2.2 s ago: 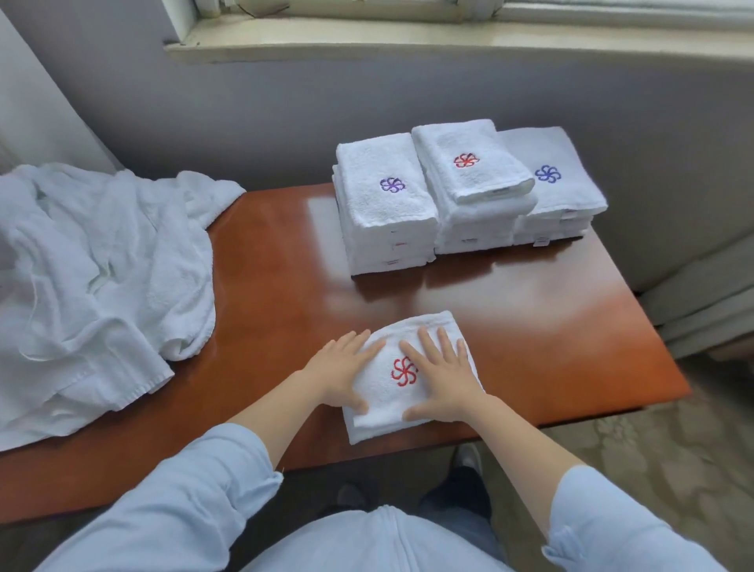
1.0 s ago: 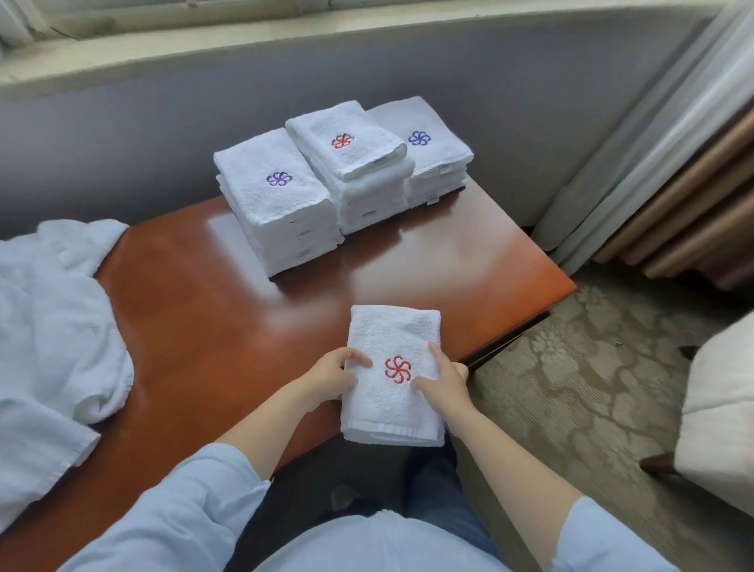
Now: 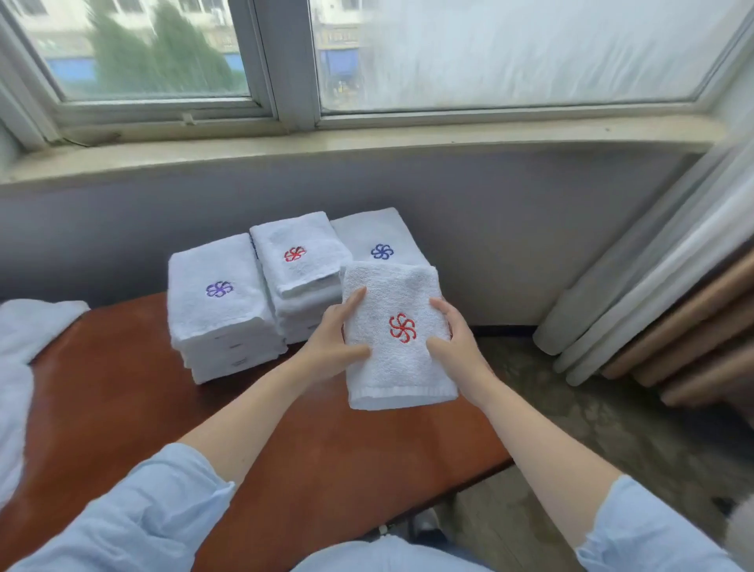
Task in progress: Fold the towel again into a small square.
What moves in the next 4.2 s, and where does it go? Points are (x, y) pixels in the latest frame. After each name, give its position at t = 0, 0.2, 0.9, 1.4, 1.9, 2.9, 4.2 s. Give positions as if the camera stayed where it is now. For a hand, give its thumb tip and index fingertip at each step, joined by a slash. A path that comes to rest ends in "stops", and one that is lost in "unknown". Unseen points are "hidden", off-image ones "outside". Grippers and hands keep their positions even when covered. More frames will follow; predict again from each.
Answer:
white towel with bright red pinwheel logo: (398, 335) (412, 271) (384, 235) stops
left hand: (368, 351)/(363, 290) (386, 288)/(375, 233) (364, 250)/(348, 214) (370, 251)/(361, 245) (332, 289)/(297, 246) outside outside
right hand: (432, 345)/(428, 302) (444, 278)/(436, 239) (412, 237)/(399, 213) (409, 246)/(396, 231) (355, 288)/(331, 242) outside outside

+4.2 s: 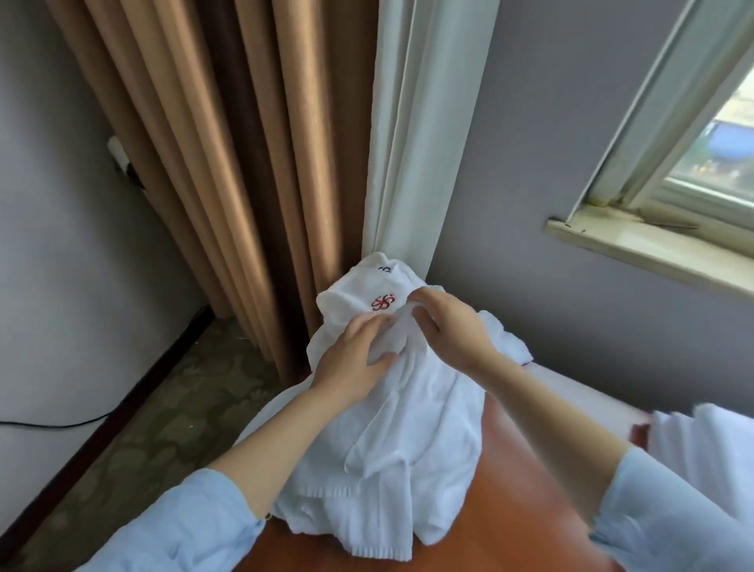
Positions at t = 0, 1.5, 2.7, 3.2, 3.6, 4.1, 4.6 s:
white towel with dark red flower logo: (395, 377) outside outside outside outside outside outside
left hand: (397, 346)/(388, 313) outside outside outside outside outside outside
right hand: (422, 307)/(411, 308) outside outside outside outside outside outside

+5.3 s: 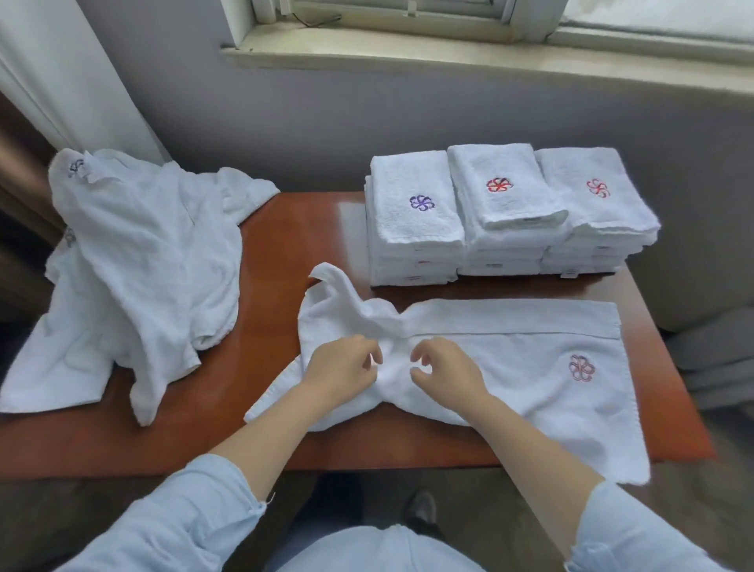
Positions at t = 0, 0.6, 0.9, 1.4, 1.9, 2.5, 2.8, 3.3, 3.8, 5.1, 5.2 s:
white towel with dark red flower logo: (459, 357) (463, 376) (464, 392) (461, 386) (454, 352) (457, 351) (477, 357) (488, 353) (511, 349) (504, 369) (508, 367)
left hand: (373, 363)/(379, 360) (349, 379)/(352, 382) (369, 377)/(366, 390) (462, 416)/(464, 376) (443, 371)/(473, 327) (489, 316)/(499, 293) (503, 319)/(502, 306) (511, 297)/(508, 299) (528, 270)/(524, 271) (582, 390)/(580, 350) (584, 385)/(580, 349)
right hand: (415, 368)/(412, 361) (464, 384)/(458, 378) (479, 393)/(477, 406) (529, 434)/(522, 394) (528, 415)/(520, 356) (587, 317)/(576, 299) (595, 315)/(580, 305) (596, 300)/(587, 300) (641, 264)/(630, 268) (634, 394)/(623, 357) (635, 384)/(626, 355)

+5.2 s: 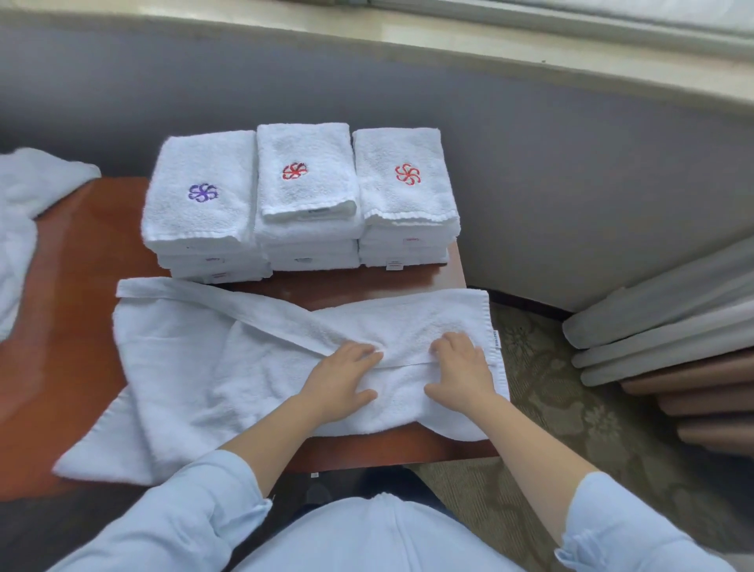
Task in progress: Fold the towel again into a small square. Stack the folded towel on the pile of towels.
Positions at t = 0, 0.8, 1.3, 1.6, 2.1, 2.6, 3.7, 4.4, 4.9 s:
white towel with dark red flower logo: (297, 372) (295, 360) (278, 352) (259, 357) (206, 367) (205, 376) (207, 368) (258, 364) (269, 367)
left hand: (376, 387)/(383, 348) (115, 356)/(119, 339) (101, 328)/(107, 302) (108, 328)/(112, 307) (45, 299)/(44, 316) (26, 303)/(37, 316) (14, 410)/(31, 402) (145, 377)/(157, 366) (151, 361)/(184, 341)
right hand: (432, 383)/(433, 352) (192, 331)/(180, 305) (147, 302)/(140, 278) (126, 287)/(128, 284) (90, 271)/(82, 258) (27, 344)/(55, 355) (57, 300)/(51, 299) (207, 362)/(203, 361) (245, 351)/(235, 333)

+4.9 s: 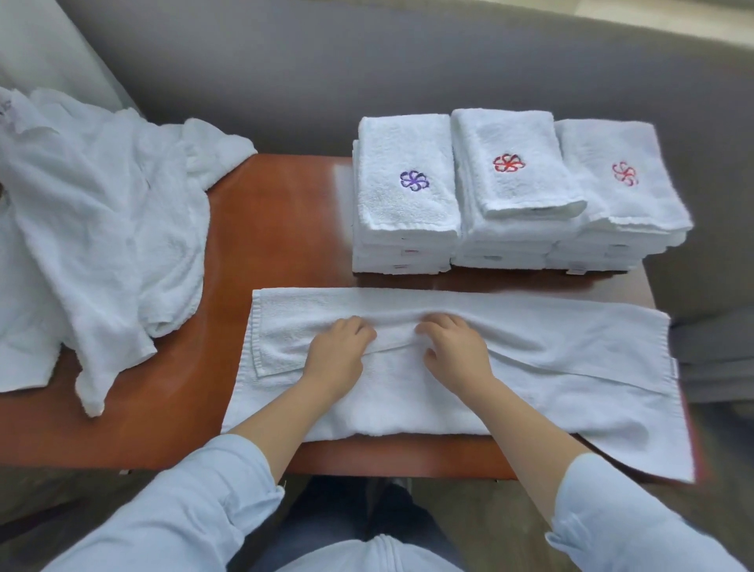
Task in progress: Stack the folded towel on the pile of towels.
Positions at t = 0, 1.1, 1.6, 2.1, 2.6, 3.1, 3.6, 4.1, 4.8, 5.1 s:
white towel with dark red flower logo: (454, 366) (459, 373) (450, 369) (442, 364) (469, 365) (479, 373) (508, 389) (491, 375) (469, 353) (478, 357)
left hand: (344, 350)/(370, 331) (340, 346)/(341, 351) (423, 364)/(437, 350) (489, 407)/(495, 340) (509, 401)/(508, 345) (521, 407)/(522, 402) (623, 414)/(592, 410) (579, 377)/(566, 380) (550, 328)/(538, 319) (538, 348)/(523, 323)
right hand: (438, 349)/(420, 328) (428, 366)/(420, 360) (511, 376)/(507, 358) (545, 404)/(555, 351) (590, 419)/(576, 366) (653, 438)/(648, 436) (694, 383)/(703, 395) (688, 382)/(677, 387) (617, 380)/(593, 356) (600, 364)/(578, 344)

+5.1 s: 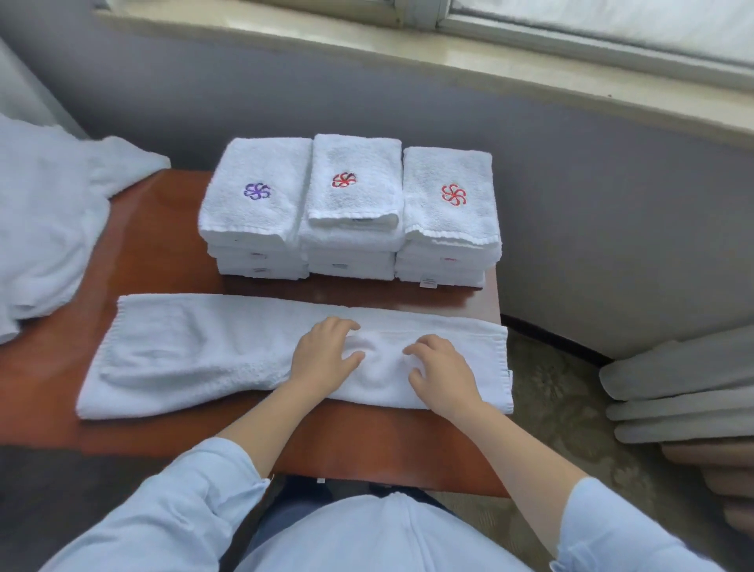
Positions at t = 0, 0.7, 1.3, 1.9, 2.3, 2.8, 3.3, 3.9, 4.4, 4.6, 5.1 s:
white towel with dark red flower logo: (300, 354) (307, 362) (294, 352) (274, 356) (269, 354) (270, 352) (251, 345) (260, 336) (268, 338) (271, 343) (221, 343)
left hand: (362, 350)/(356, 326) (169, 424)/(166, 402) (113, 403)/(117, 395) (112, 378)/(127, 350) (85, 326)/(91, 325) (107, 351)/(98, 324) (98, 357)/(92, 349) (91, 350)/(92, 356) (70, 352)/(69, 363) (68, 353)/(66, 360) (73, 341)/(71, 335)
right hand: (417, 368)/(406, 350) (236, 395)/(214, 388) (194, 389)/(190, 392) (203, 369)/(192, 354) (187, 370)/(187, 338) (170, 360)/(171, 330) (116, 304)/(102, 299) (120, 299)/(123, 303) (130, 282)/(122, 283) (153, 306)/(149, 305) (131, 351)/(148, 332)

